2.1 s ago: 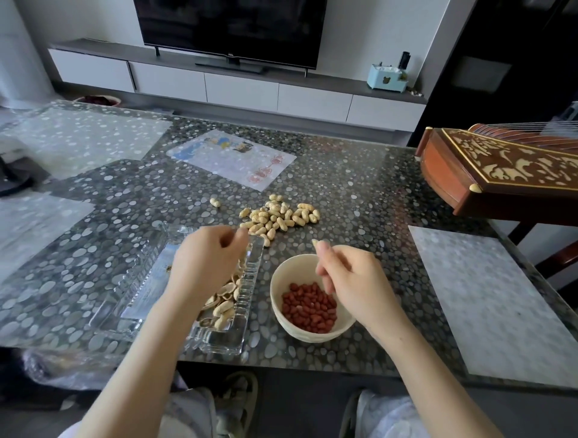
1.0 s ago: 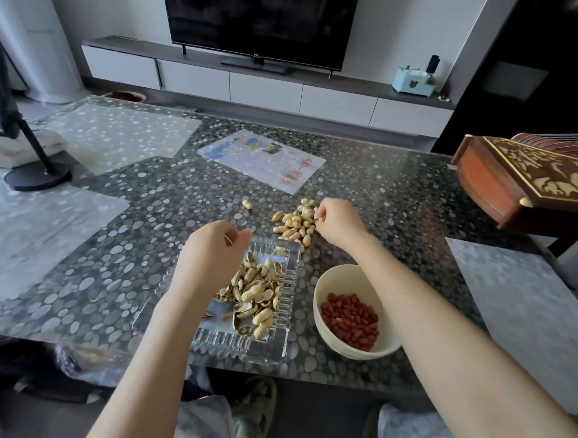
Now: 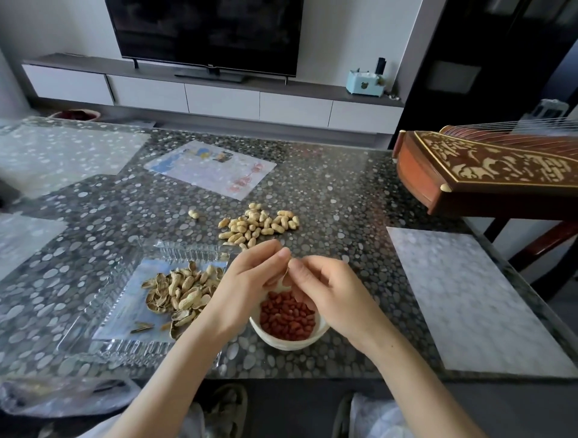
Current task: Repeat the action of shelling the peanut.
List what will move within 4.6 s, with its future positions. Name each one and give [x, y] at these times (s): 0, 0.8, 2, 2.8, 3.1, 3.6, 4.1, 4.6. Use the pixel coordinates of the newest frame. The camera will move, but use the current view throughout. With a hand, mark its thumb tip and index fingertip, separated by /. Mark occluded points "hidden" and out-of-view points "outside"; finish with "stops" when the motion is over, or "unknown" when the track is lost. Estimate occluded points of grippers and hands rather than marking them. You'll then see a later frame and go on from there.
peanut in shell: [288, 266] [297, 260] [302, 275] [299, 259] [214, 273] hidden hidden hidden
peanut in shell: hidden hidden hidden hidden hidden [254, 237] [244, 229] [275, 263]
left hand: [295, 248]/[279, 275] [301, 244]/[299, 272] [298, 254]/[310, 277] [252, 242]/[250, 271] [181, 242]/[161, 269] [156, 230]/[139, 259] [191, 234]/[192, 258] [271, 263]/[283, 278]
right hand: [288, 259]/[281, 288] [294, 250]/[280, 274] [305, 258]/[318, 286] [303, 247]/[301, 282] [211, 265]/[218, 267] [253, 234]/[263, 233] [244, 224]/[241, 230] [277, 260]/[265, 262]

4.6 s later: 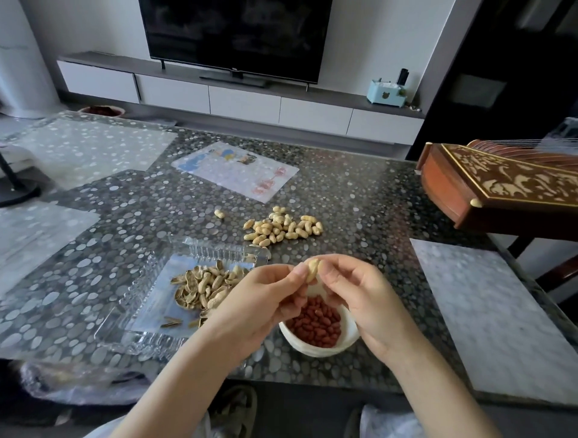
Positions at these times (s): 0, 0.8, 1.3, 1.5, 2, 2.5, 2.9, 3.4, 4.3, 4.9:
peanut in shell: [312, 268] [323, 274] [325, 275] [327, 275] [332, 274] [336, 274] [367, 260] [315, 263] hidden hidden
left hand: [309, 268]/[318, 284] [327, 259]/[316, 282] [330, 262]/[318, 292] [336, 261]/[319, 284] [331, 252]/[330, 281] [329, 260]/[329, 288] [325, 259]/[313, 289] [246, 240]/[248, 265] [196, 231]/[199, 241] [275, 234]/[273, 265]
right hand: [317, 265]/[301, 267] [317, 276]/[315, 291] [322, 273]/[315, 301] [324, 268]/[319, 297] [334, 255]/[315, 285] [340, 263]/[346, 294] [370, 252]/[363, 277] [321, 262]/[313, 273] [261, 250]/[276, 254] [293, 266]/[284, 259]

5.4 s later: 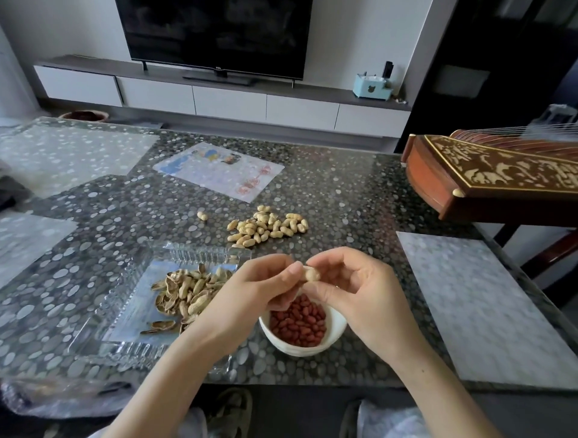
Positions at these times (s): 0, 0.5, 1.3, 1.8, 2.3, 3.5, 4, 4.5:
peanut in shell: [310, 274] [333, 255] [306, 272] [309, 272] [311, 272] [228, 280] hidden hidden
left hand: [308, 264]/[301, 289] [333, 267]/[333, 294] [311, 254]/[301, 284] [306, 251]/[316, 280] [307, 254]/[320, 291] [180, 252]/[174, 276] [186, 237]/[183, 253] [196, 231]/[193, 248]
right hand: [300, 289]/[304, 266] [331, 251]/[313, 270] [305, 264]/[300, 291] [308, 255]/[295, 284] [318, 252]/[301, 291] [226, 276]/[227, 277] [277, 238]/[264, 234] [262, 230]/[265, 230]

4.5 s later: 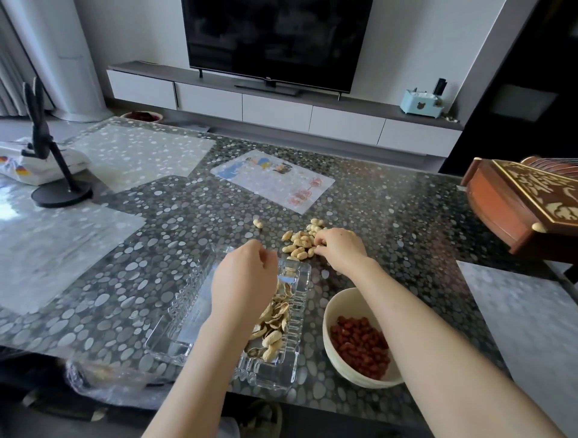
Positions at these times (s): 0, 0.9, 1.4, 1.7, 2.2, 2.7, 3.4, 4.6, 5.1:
peanut in shell: [313, 250] [387, 300] [395, 298] [394, 300] [393, 303] [414, 299] [286, 284] hidden hidden
left hand: [265, 242]/[259, 258] [389, 289]/[385, 309] [395, 284]/[394, 310] [410, 283]/[420, 316] [388, 282]/[395, 313] [374, 285]/[351, 314] [255, 250]/[234, 275] [350, 273]/[331, 291] [384, 302]/[374, 327]
right hand: [317, 245]/[318, 244] [389, 303]/[379, 314] [398, 294]/[392, 324] [409, 290]/[385, 316] [400, 286]/[397, 329] [412, 285]/[418, 326] [296, 282]/[288, 269] [336, 281]/[328, 299] [380, 311]/[364, 328]

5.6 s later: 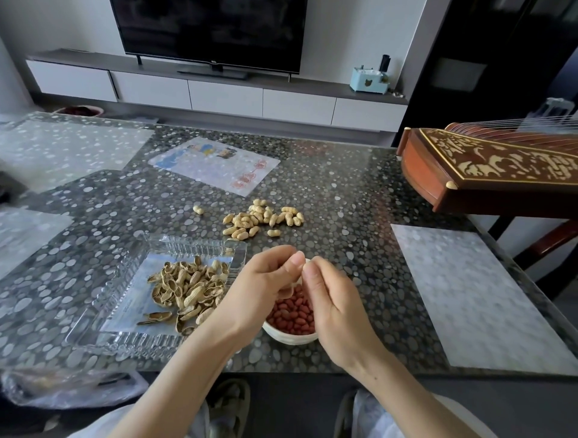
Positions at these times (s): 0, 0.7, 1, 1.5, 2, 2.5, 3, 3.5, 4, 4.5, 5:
peanut in shell: [304, 265] [301, 274] [302, 274] [320, 260] [319, 250] [211, 274] hidden hidden hidden hidden hidden
peanut in shell: [274, 232] [274, 232] [274, 232] [274, 232] [274, 232] [274, 232] [275, 230] [262, 222] [286, 250] hidden hidden
left hand: [306, 255]/[294, 281] [303, 252]/[317, 278] [298, 255]/[317, 278] [286, 253]/[282, 280] [251, 237]/[250, 264] [177, 236]/[169, 267] [164, 219]/[150, 249] [212, 214]/[218, 239] [286, 238]/[280, 265] [302, 234]/[305, 264] [299, 242]/[309, 267]
right hand: [303, 262]/[293, 289] [310, 260]/[295, 291] [311, 255]/[288, 284] [324, 257]/[330, 284] [325, 242]/[322, 277] [205, 272]/[207, 261] [269, 233]/[270, 229] [259, 226]/[250, 227] [284, 251]/[279, 260] [301, 242]/[291, 268] [305, 245]/[303, 280]

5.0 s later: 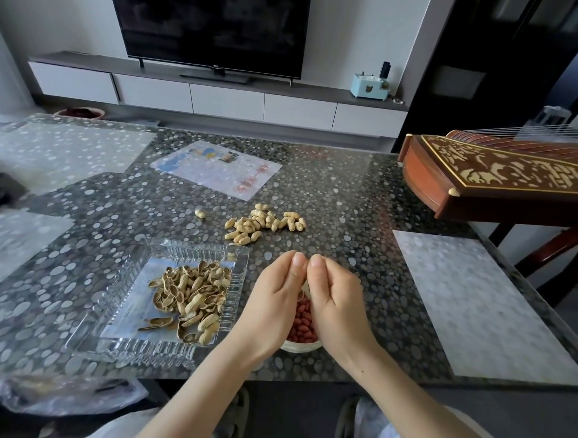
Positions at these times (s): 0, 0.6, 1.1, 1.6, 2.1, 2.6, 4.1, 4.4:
peanut in shell: hidden [309, 270] [309, 279] [268, 270] hidden hidden hidden hidden
peanut in shell: hidden hidden hidden hidden hidden [258, 238] [286, 265] [291, 254]
left hand: [305, 249]/[314, 274] [301, 258]/[303, 289] [293, 260]/[278, 290] [193, 264]/[178, 287] [154, 240]/[154, 259] [174, 225]/[176, 230] [281, 245]/[288, 279] [283, 255]/[287, 276]
right hand: [310, 252]/[309, 288] [311, 255]/[317, 289] [304, 271]/[323, 296] [266, 276]/[263, 268] [263, 231]/[254, 225] [261, 233]/[263, 228] [289, 268]/[288, 266] [292, 257]/[287, 249]

